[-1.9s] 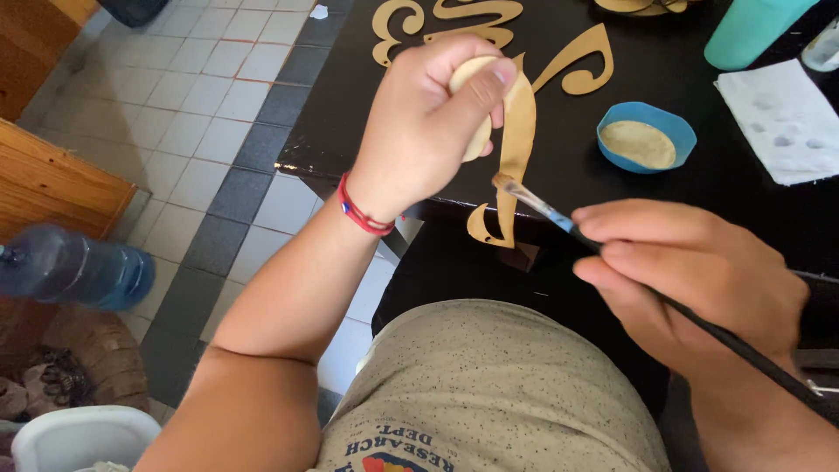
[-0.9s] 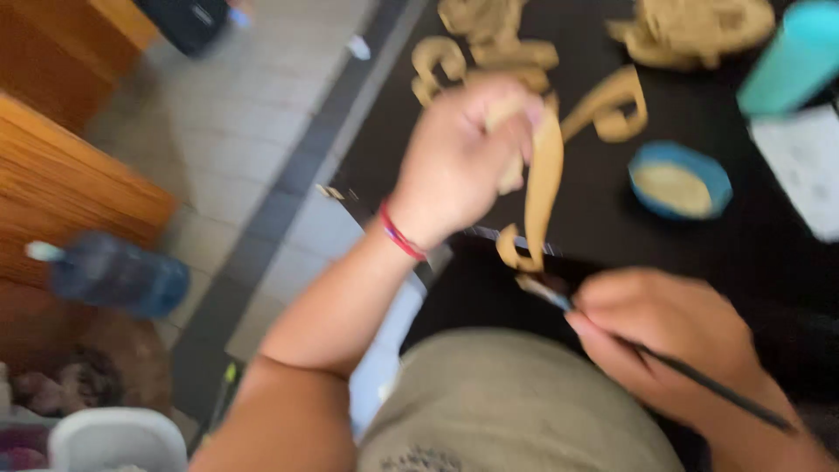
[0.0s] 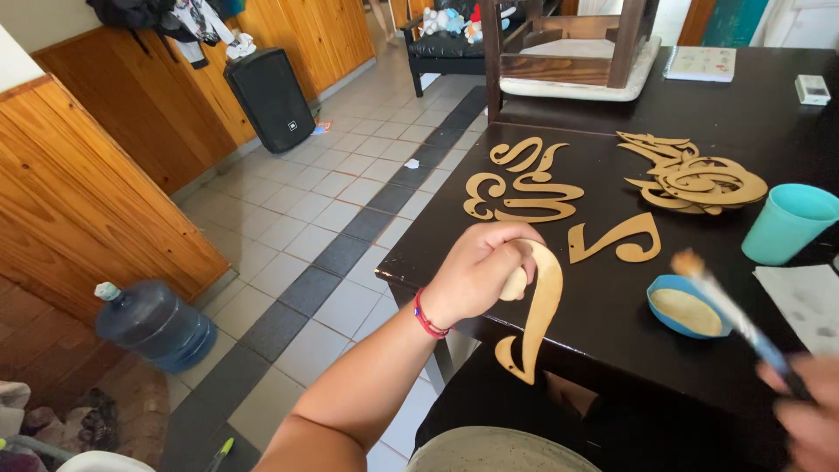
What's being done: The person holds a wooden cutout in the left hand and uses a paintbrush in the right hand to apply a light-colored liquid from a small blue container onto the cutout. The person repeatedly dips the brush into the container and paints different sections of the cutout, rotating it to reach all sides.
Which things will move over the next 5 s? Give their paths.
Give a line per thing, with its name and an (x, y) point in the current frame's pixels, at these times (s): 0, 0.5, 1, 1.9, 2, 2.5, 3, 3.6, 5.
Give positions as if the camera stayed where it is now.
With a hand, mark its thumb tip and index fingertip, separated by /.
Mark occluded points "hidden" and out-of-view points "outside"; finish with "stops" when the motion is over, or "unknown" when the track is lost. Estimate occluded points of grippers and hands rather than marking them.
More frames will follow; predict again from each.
curled wooden letter cutout: (543, 304) (540, 345) (556, 337) (544, 272) (553, 270) (641, 266) (648, 271) (648, 272) (550, 293)
black-handled paintbrush: (776, 361) (676, 332) (666, 331) outside (823, 312) (784, 306) (761, 295) (747, 295) (790, 343)
left hand: (514, 251)/(540, 263) (551, 289)/(572, 297) (571, 283)/(608, 247) (546, 288)/(531, 264) (561, 283)/(544, 259) (646, 273)/(640, 254) (655, 280)/(649, 259) (655, 280)/(648, 259) (540, 307)/(542, 276)
right hand: (800, 431)/(760, 407) (617, 304)/(606, 292) (603, 307)/(608, 317) outside/(783, 278) outside/(788, 295) (747, 305)/(739, 305) (738, 293)/(734, 303) (736, 288)/(736, 302) (806, 350)/(809, 338)

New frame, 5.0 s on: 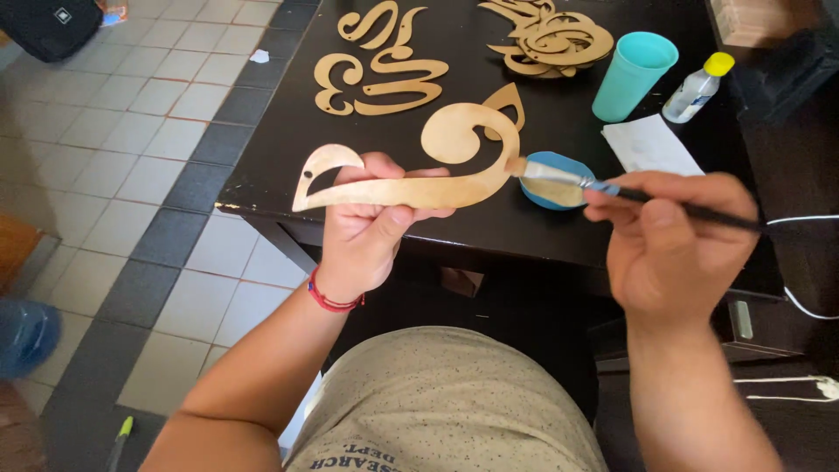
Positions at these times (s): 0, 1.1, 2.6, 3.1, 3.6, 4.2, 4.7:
curled wooden letter cutout: (413, 193) (412, 220) (402, 237) (396, 253) (406, 269) (412, 270) (419, 269)
black-handled paintbrush: (642, 197) (612, 320) (664, 326) (666, 319) (664, 289) (625, 344) (663, 233)
left hand: (404, 212)/(402, 174) (405, 241)/(384, 214) (390, 250)/(380, 219) (387, 266)/(381, 235) (397, 279)/(402, 253) (412, 279)/(424, 260) (416, 278)/(422, 259)
right hand: (656, 201)/(657, 188) (580, 304)/(579, 295) (634, 294)/(650, 298) (636, 304)/(659, 303) (630, 272)/(650, 268) (572, 296)/(571, 296) (650, 209)/(624, 224)

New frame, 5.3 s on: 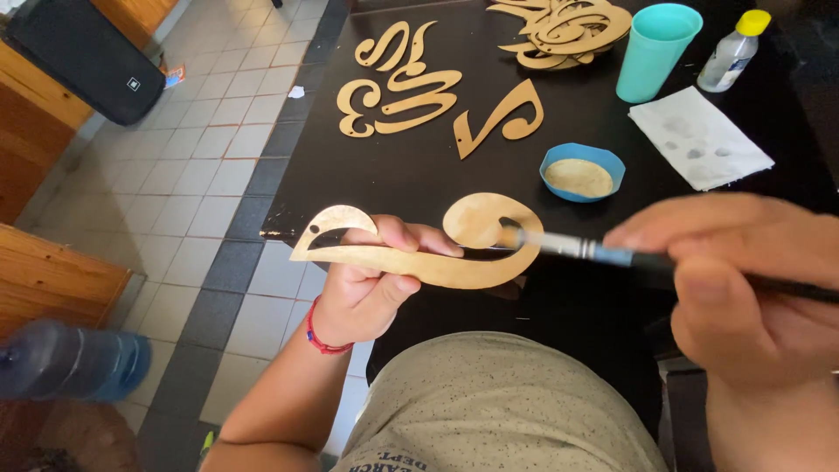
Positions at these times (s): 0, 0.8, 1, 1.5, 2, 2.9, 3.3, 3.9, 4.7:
curled wooden letter cutout: (417, 266) (415, 273) (411, 273) (391, 254) (372, 230) (393, 249) (389, 256) (403, 270) (406, 266)
black-handled paintbrush: (682, 267) (699, 284) (739, 254) (783, 249) (690, 226) (635, 214) (620, 278) (635, 275) (612, 322)
left hand: (412, 279)/(411, 254) (413, 289)/(419, 273) (408, 287)/(418, 268) (381, 272)/(399, 241) (361, 252)/(391, 210) (373, 258)/(414, 239) (369, 262)/(408, 242) (385, 280)/(424, 270) (390, 284)/(427, 270)
right hand: (680, 249)/(655, 262) (654, 243)/(623, 281) (673, 218)/(633, 233) (743, 263)/(707, 234) (710, 228)/(683, 207) (611, 224)/(593, 205) (609, 276)/(586, 264) (666, 278)/(636, 261) (600, 328)/(584, 298)

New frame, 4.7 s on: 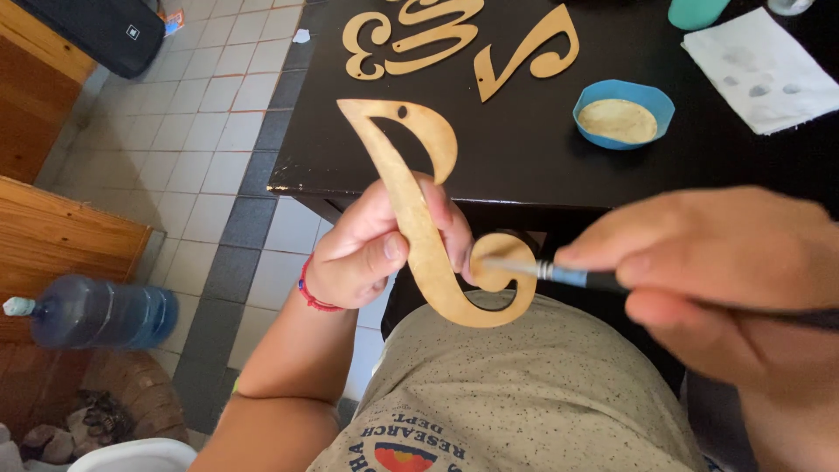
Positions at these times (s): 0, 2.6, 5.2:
curled wooden letter cutout: (418, 226) (398, 232) (428, 215)
black-handled paintbrush: (662, 291) (648, 378) (578, 389)
left hand: (400, 245)/(442, 230) (384, 255)/(422, 242) (407, 248)/(462, 247)
right hand: (646, 298)/(628, 263) (641, 407)/(627, 366) (576, 443)/(573, 390)

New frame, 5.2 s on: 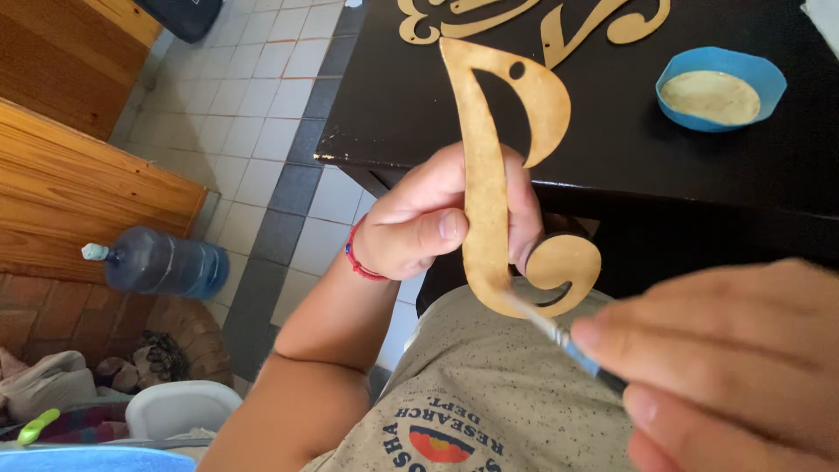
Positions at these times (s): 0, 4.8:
curled wooden letter cutout: (486, 190) (521, 206)
black-handled paintbrush: (642, 400) (724, 340)
left hand: (462, 225)/(520, 228) (480, 220)/(560, 218)
right hand: (632, 458)/(639, 401) (676, 383)/(723, 351)

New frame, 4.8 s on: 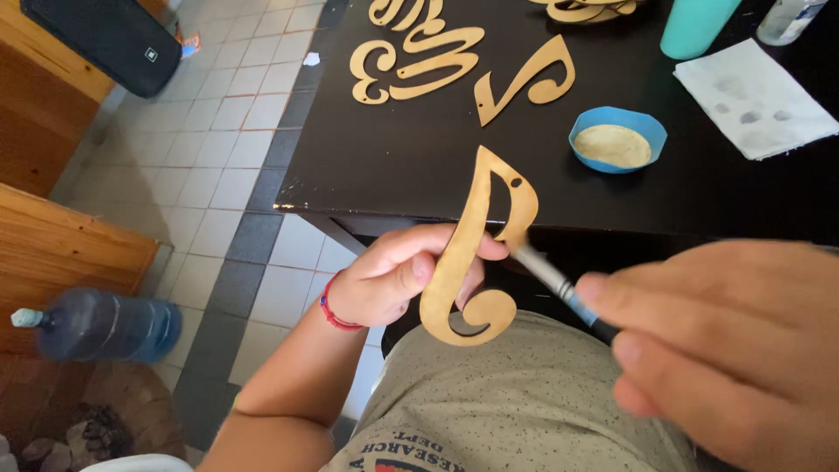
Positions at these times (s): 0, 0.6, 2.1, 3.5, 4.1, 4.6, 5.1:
curled wooden letter cutout: (463, 249) (466, 227) (387, 158) (389, 174) (377, 168) stops
black-handled paintbrush: (629, 350) (602, 358) (795, 189) (773, 145) (792, 166) (766, 155) (742, 144)
small blue container: (616, 140) (616, 140) (616, 140) (616, 140) (616, 141) outside (497, 81)
left hand: (427, 263)/(498, 257) (422, 250)/(488, 247) (368, 153)/(385, 135) (382, 170)/(398, 168) (600, 185)/(619, 84) (439, 68)/outside (501, 149)/(467, 26)
right hand: (602, 393)/(625, 359) (601, 413)/(609, 357) (814, 182)/(788, 197) (778, 145)/(791, 140) outside/(775, 184) unknown

